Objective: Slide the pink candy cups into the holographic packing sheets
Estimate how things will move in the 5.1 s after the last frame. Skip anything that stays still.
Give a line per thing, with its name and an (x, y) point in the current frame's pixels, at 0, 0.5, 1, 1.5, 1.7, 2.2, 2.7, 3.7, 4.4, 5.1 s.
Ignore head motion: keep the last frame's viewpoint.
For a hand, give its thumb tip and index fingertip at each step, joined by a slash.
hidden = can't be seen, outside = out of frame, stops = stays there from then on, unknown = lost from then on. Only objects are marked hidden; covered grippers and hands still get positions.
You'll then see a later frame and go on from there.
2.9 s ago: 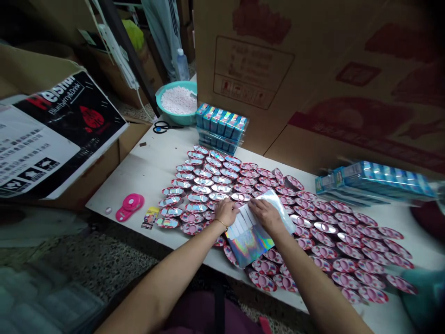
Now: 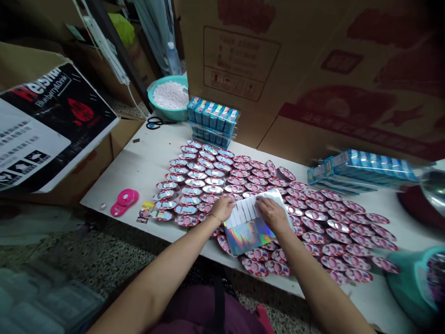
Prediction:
holographic sticker sheet: (253, 224) (252, 222) (253, 221) (253, 221) (253, 221) (253, 221) (253, 221) (272, 238) (264, 235) (266, 233)
holographic sticker strip: hidden hidden (221, 219) (189, 227) (191, 221) (191, 221) (190, 220) (185, 220) stops
left hand: (234, 204)/(236, 206) (233, 204)/(234, 206) (205, 223)/(209, 219) (177, 227)/(178, 227) (181, 220)/(181, 220) (178, 219)/(178, 218) (174, 231)/(179, 220) (272, 222)/(263, 210) (259, 209)/(255, 209) (229, 200)/(232, 202)
right hand: (260, 207)/(254, 201) (263, 207)/(258, 204) (226, 219)/(226, 223) (189, 226)/(190, 229) (192, 222)/(193, 223) (194, 221)/(196, 222) (198, 233)/(193, 221) (274, 213)/(267, 205) (277, 216)/(271, 212) (250, 201)/(252, 206)

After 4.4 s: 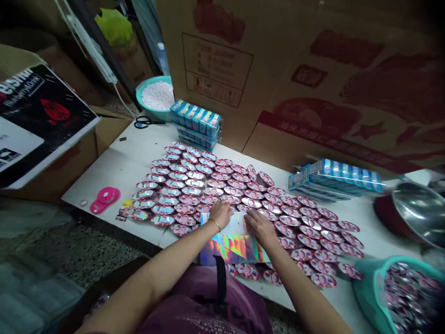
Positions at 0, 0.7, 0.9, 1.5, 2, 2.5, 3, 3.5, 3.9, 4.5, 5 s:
holographic sticker sheet: (234, 238) (231, 237) (231, 237) (231, 237) (231, 237) (231, 237) (233, 237) (244, 237) (245, 236) (212, 239) (168, 240)
holographic sticker strip: hidden (211, 206) (199, 210) (187, 201) (188, 200) (187, 201) hidden hidden hidden hidden hidden
holographic sticker strip: hidden hidden hidden hidden hidden hidden hidden hidden hidden (226, 206) (204, 211)
left hand: (232, 213)/(230, 212) (198, 203)/(204, 205) (186, 205)/(190, 207) (180, 200)/(178, 193) (179, 198)/(178, 192) (179, 196)/(178, 193) (216, 208)/(215, 202) (236, 217)/(234, 217) (231, 210)/(232, 208) (218, 221)/(221, 208) (202, 217)/(203, 202)
right hand: (248, 221)/(244, 217) (218, 206)/(221, 210) (206, 208)/(208, 212) (195, 202)/(195, 205) (197, 200)/(196, 202) (199, 202)/(195, 199) (249, 196)/(242, 190) (258, 216)/(253, 212) (258, 217)/(257, 221) (225, 213)/(227, 215) (212, 207)/(213, 207)

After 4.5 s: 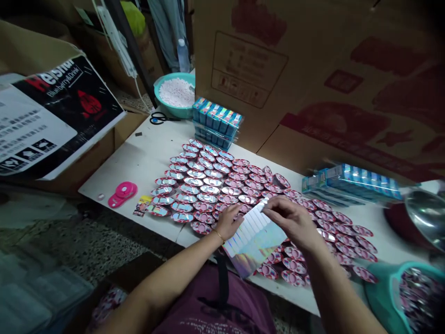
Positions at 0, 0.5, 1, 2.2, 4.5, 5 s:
holographic sticker sheet: (253, 238) (238, 236) (238, 236) (238, 236) hidden (258, 227)
holographic sticker strip: (265, 205) (236, 209) (230, 213) (202, 207) hidden (204, 208)
left hand: (243, 220)/(245, 208) (235, 216)/(231, 201) (225, 205)/(222, 208) (195, 205)/(195, 205) unknown
right hand: (266, 212)/(266, 215) (248, 206)/(247, 206) (241, 216)/(241, 218) (213, 208)/(214, 208) unknown

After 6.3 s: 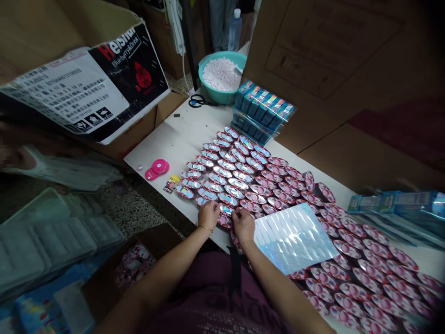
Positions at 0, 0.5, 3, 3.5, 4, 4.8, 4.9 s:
holographic sticker sheet: (295, 238) (295, 238) hidden hidden (317, 294) (296, 249) (298, 247)
left hand: (220, 205)/(220, 208) (221, 202)/(221, 198) unknown
right hand: (235, 212)/(234, 215) (243, 211)/(243, 208) unknown

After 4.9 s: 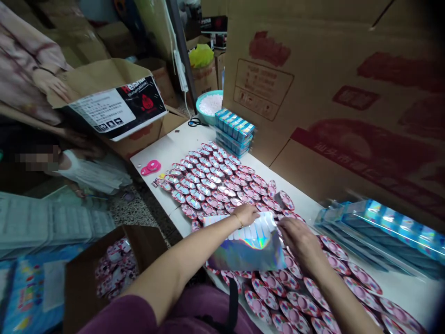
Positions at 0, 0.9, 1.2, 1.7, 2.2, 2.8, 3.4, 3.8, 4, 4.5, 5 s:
holographic sticker sheet: (245, 243) (233, 234) (233, 234) (233, 234) (233, 234) (234, 233) (232, 222) (226, 223) (222, 223) (201, 233) (217, 238)
holographic sticker strip: hidden (185, 218) (186, 216) (190, 212) (189, 212) stops
left hand: (259, 215)/(255, 218) (172, 202)/(179, 208) (178, 209)/(180, 210) (183, 205)/(185, 206) (183, 204)/(182, 204) (208, 219)/(205, 210) (201, 214)/(204, 207) (189, 209)/(193, 202) (180, 208)/(183, 207) (172, 224)/(182, 221) (196, 191)/(195, 200)
right hand: (280, 230)/(276, 227) (182, 216)/(185, 218) (186, 214)/(189, 217) (191, 213)/(192, 215) (191, 213)/(194, 212) (262, 223)/(270, 222) (269, 228)/(273, 223) (261, 245)/(267, 232) (258, 250)/(268, 235) (196, 233)/(191, 223) (269, 241)/(265, 243)

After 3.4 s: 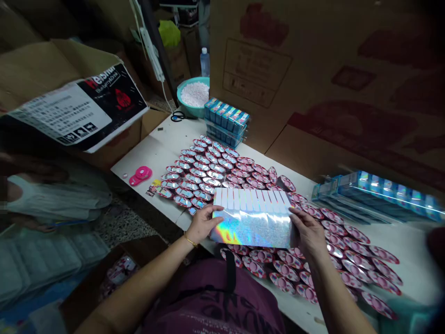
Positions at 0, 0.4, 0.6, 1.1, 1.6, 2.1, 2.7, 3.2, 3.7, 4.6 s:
holographic sticker sheet: (252, 217) (250, 221) (250, 223) (243, 242) (250, 239) (283, 250) (289, 251) (283, 245) stops
left hand: (223, 217)/(222, 209) (212, 216)/(213, 207) (208, 219)/(210, 217) (215, 243)/(225, 237) (221, 197)/(220, 206) (258, 217)/(256, 222) (252, 218)/(252, 220) (202, 211)/(213, 218) (210, 214)/(211, 216) (208, 214)/(208, 212)
right hand: (290, 216)/(290, 209) (292, 235)/(291, 220) (295, 241)/(297, 224) (239, 243)/(231, 234) (304, 230)/(296, 232) (278, 215)/(274, 208) (257, 228)/(252, 225) (226, 219)/(226, 226) (222, 219)/(222, 222) (224, 219)/(225, 218)

